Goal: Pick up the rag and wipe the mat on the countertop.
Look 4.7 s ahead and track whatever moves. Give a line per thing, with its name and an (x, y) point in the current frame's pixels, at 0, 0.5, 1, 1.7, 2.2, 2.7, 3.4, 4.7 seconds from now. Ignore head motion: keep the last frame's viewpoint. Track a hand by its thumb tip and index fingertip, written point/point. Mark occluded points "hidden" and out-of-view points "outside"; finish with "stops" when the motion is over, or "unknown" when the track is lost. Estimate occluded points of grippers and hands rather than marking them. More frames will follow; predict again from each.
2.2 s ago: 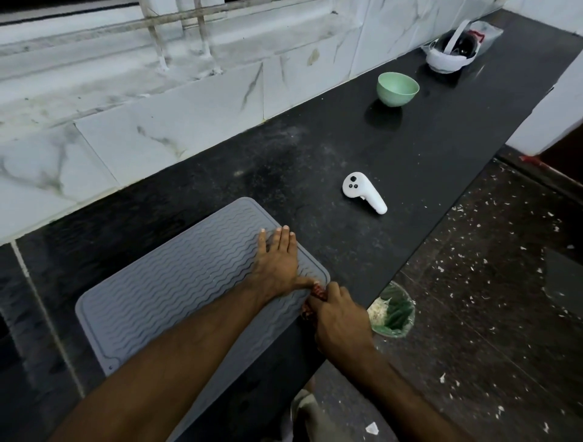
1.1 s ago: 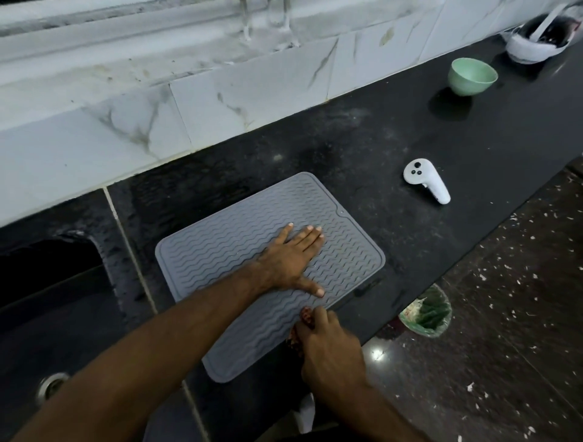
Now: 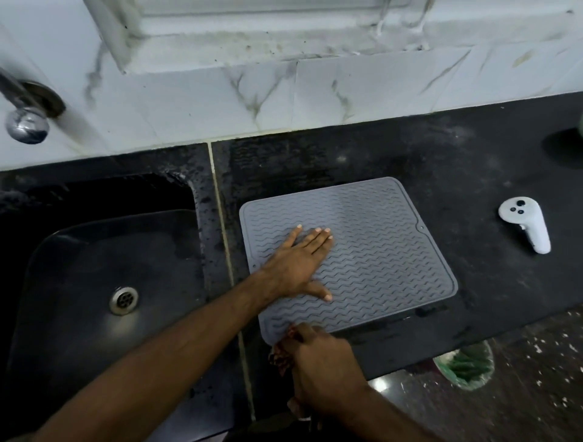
red checkered rag: (282, 354) (293, 348) (279, 344) (272, 289) (274, 259) (264, 229) (267, 203) (479, 297)
left hand: (333, 297)/(330, 233) (268, 322)/(242, 268) (261, 331)/(229, 276) (264, 338)/(235, 269) (262, 321)/(246, 261) (260, 314)/(254, 259) (260, 305)/(254, 258) (257, 335)/(254, 263)
right hand: (289, 392)/(282, 343) (304, 346)/(276, 338) (295, 345)/(261, 340) (289, 303)/(251, 283) (267, 259)/(244, 252) (256, 229)/(246, 210) (256, 196)/(249, 183) (482, 286)/(482, 274)

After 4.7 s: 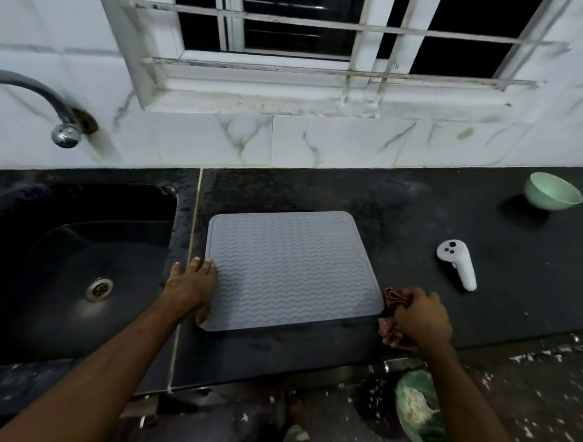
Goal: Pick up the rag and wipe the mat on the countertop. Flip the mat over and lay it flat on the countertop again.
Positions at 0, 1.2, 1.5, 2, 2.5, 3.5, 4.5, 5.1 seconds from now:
gray silicone drying mat: (288, 267) (291, 268) (293, 270) (298, 233) (283, 197) (280, 209) stops
left hand: (194, 320)/(209, 260) (219, 258)/(205, 261) (217, 238)/(211, 245) (208, 192)/(209, 193) (207, 162)/(205, 166) (209, 184)/(205, 194) (208, 231)/(197, 228) (208, 235)/(199, 236)
right hand: (402, 310)/(407, 301) (358, 254)/(365, 258) (362, 253)/(362, 251) (365, 199)/(362, 197) (339, 168)/(338, 167) (339, 191)/(340, 196) (351, 223)/(352, 222) (350, 225)/(353, 222)

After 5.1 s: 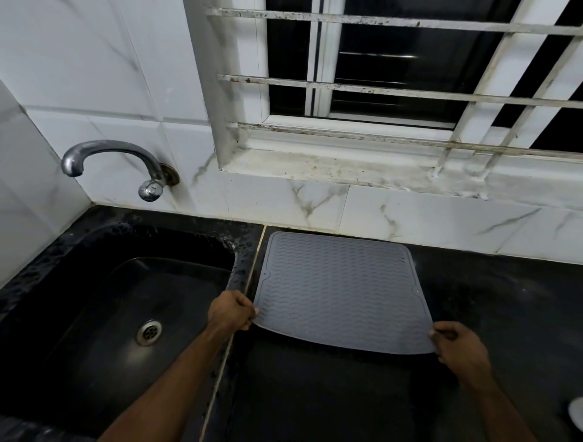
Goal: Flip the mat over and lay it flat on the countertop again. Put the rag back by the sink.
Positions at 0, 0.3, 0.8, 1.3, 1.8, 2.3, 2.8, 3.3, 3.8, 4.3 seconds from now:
red checkered rag: outside outside outside outside outside (345, 419) (161, 311) (73, 267) (71, 214) (79, 219)
left hand: (258, 313)/(248, 313) (256, 313)/(250, 311) (294, 314)/(278, 286) (467, 439)/(438, 433) outside (318, 396)/(321, 370) (143, 290)/(145, 281) (59, 243)/(47, 237) (54, 225)/(56, 219) (69, 241)/(65, 230)
right hand: (430, 334)/(434, 331) (429, 344)/(433, 342) (385, 330)/(388, 314) outside outside (358, 406)/(358, 388) (191, 325)/(194, 312) (87, 267)/(105, 259) (76, 189)/(72, 193) (85, 231)/(89, 221)

